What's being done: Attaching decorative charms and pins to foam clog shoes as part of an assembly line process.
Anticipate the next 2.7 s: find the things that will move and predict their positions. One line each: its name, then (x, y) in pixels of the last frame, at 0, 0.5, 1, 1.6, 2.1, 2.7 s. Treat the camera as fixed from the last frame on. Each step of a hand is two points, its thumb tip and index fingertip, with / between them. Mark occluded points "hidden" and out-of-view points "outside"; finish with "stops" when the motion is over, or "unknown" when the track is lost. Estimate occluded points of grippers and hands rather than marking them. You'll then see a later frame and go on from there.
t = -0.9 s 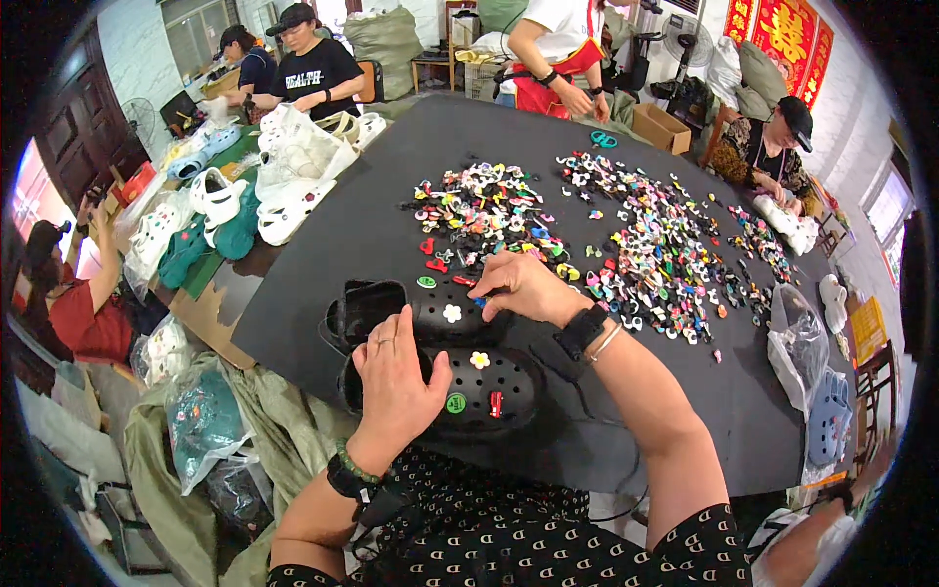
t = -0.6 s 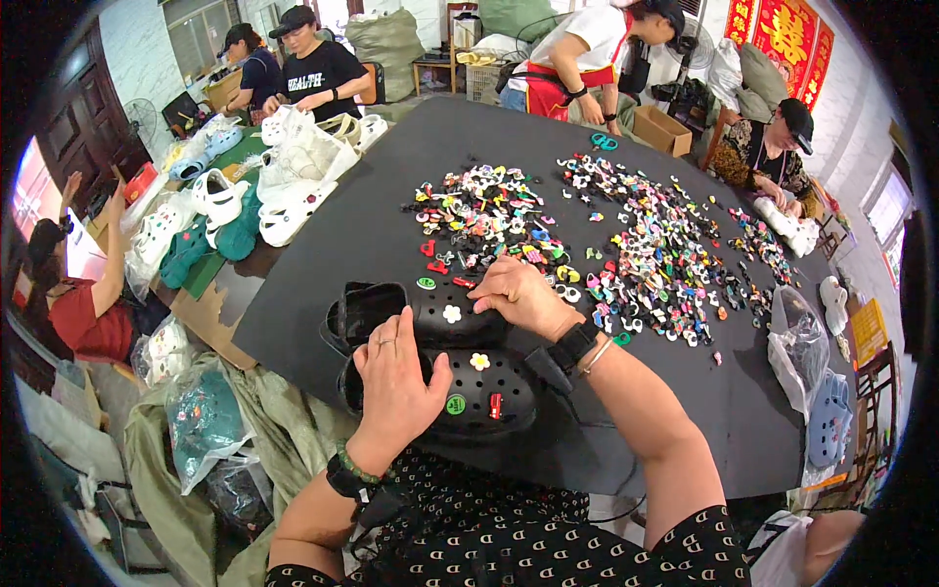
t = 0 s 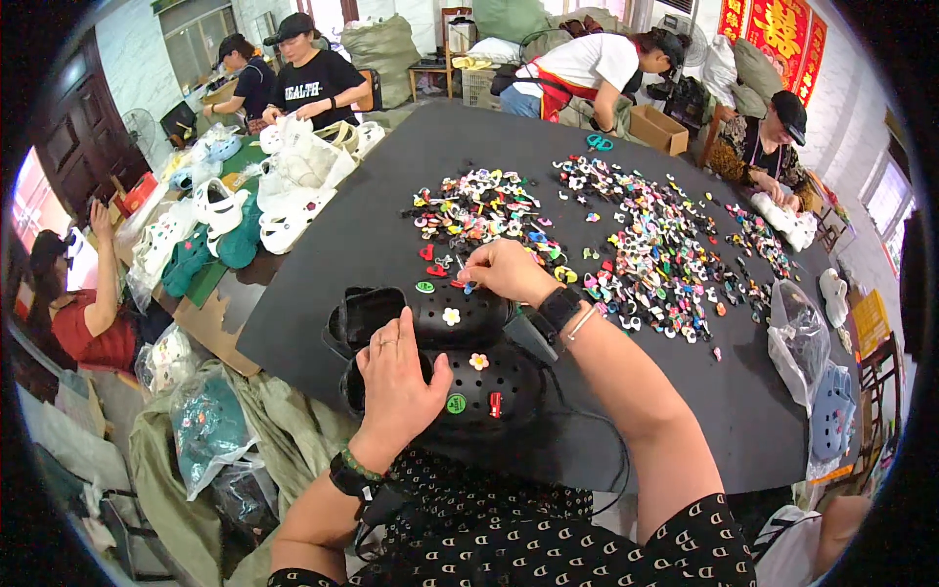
pair of black foam clogs with charms: (437, 362) (437, 362) (437, 362) (414, 366) (308, 321) (273, 265)
left hand: (438, 362)/(404, 312) (432, 357)/(400, 313) (375, 380)/(362, 329) (368, 382)/(350, 372) (276, 372)/(260, 379) (226, 307)/(225, 313)
right hand: (464, 272)/(468, 272) (575, 277)/(576, 255) (616, 405)/(616, 381) (607, 422)/(606, 413) stops

